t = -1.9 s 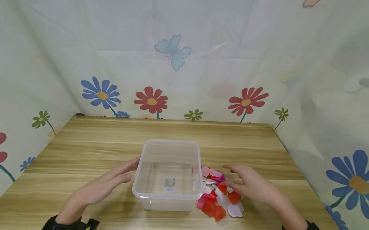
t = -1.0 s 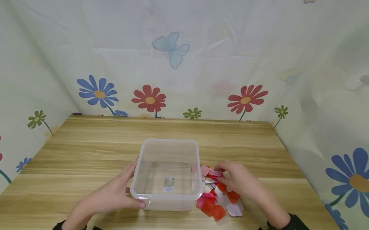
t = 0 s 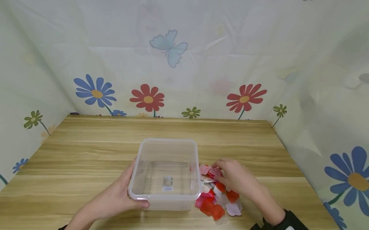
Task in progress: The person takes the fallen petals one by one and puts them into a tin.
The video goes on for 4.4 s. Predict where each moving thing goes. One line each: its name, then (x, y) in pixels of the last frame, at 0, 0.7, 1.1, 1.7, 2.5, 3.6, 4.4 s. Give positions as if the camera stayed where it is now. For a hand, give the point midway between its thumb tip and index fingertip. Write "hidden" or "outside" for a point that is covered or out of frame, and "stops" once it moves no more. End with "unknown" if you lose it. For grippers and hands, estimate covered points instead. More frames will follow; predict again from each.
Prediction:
pale pink petal: (215, 172) (219, 170) (222, 165) (210, 159) (191, 171) (177, 166) (177, 166)
right hand: (215, 172) (217, 172) (219, 166) (215, 161) (198, 169) (216, 177) (222, 184)

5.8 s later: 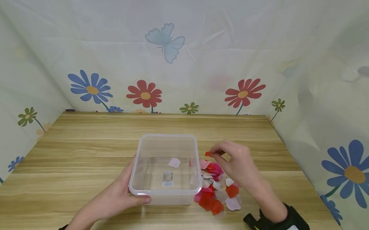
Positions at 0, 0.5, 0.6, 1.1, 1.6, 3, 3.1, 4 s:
red petal: (209, 154) (194, 159) (192, 161) (184, 177) stops
right hand: (212, 155) (198, 158) (196, 161) (194, 162) (203, 155) (217, 182) stops

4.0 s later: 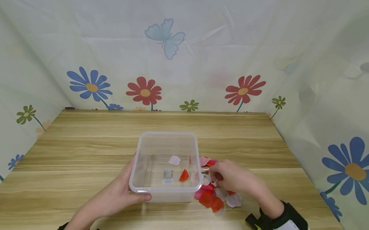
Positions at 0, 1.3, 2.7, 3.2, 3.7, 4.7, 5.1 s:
white petal with red edge: (213, 178) (206, 156) (183, 174) stops
thin translucent white petal: hidden hidden hidden hidden (205, 169) (206, 167) (206, 161)
right hand: (218, 178) (213, 158) (208, 158) (210, 166) (209, 169) (210, 167) (210, 161)

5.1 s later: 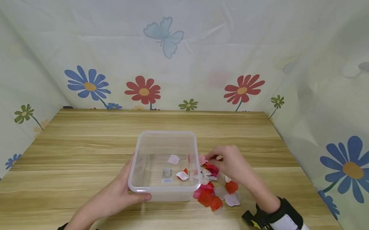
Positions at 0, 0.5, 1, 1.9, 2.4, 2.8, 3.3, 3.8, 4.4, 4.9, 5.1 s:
thin translucent white petal: (205, 160) (201, 153) (186, 158) (183, 163) stops
right hand: (209, 160) (207, 155) (196, 162) (191, 163) (206, 149) (212, 154) (215, 161) (215, 162) (214, 164) (215, 162) (216, 161)

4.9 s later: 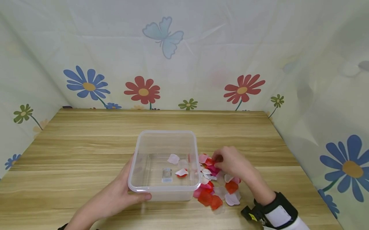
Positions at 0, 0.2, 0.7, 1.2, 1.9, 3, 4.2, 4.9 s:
magenta petal: (217, 160) (217, 160) (218, 157) (215, 155) (203, 154) (184, 179) stops
right hand: (215, 162) (216, 161) (217, 158) (216, 156) (206, 155) (200, 159) (231, 177) (231, 178)

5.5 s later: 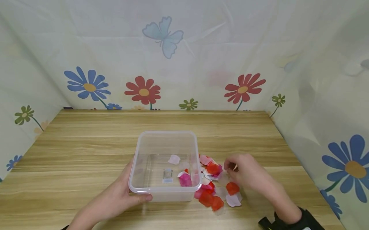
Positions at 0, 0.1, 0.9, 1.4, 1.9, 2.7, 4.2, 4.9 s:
white petal: (232, 169) (232, 167) (211, 157) (196, 165) (185, 182) (176, 182) stops
pink petal: hidden hidden hidden hidden hidden hidden (207, 177) (205, 161)
right hand: (228, 170) (228, 169) (216, 162) (201, 169) (197, 172) (210, 179) (212, 176) (213, 165)

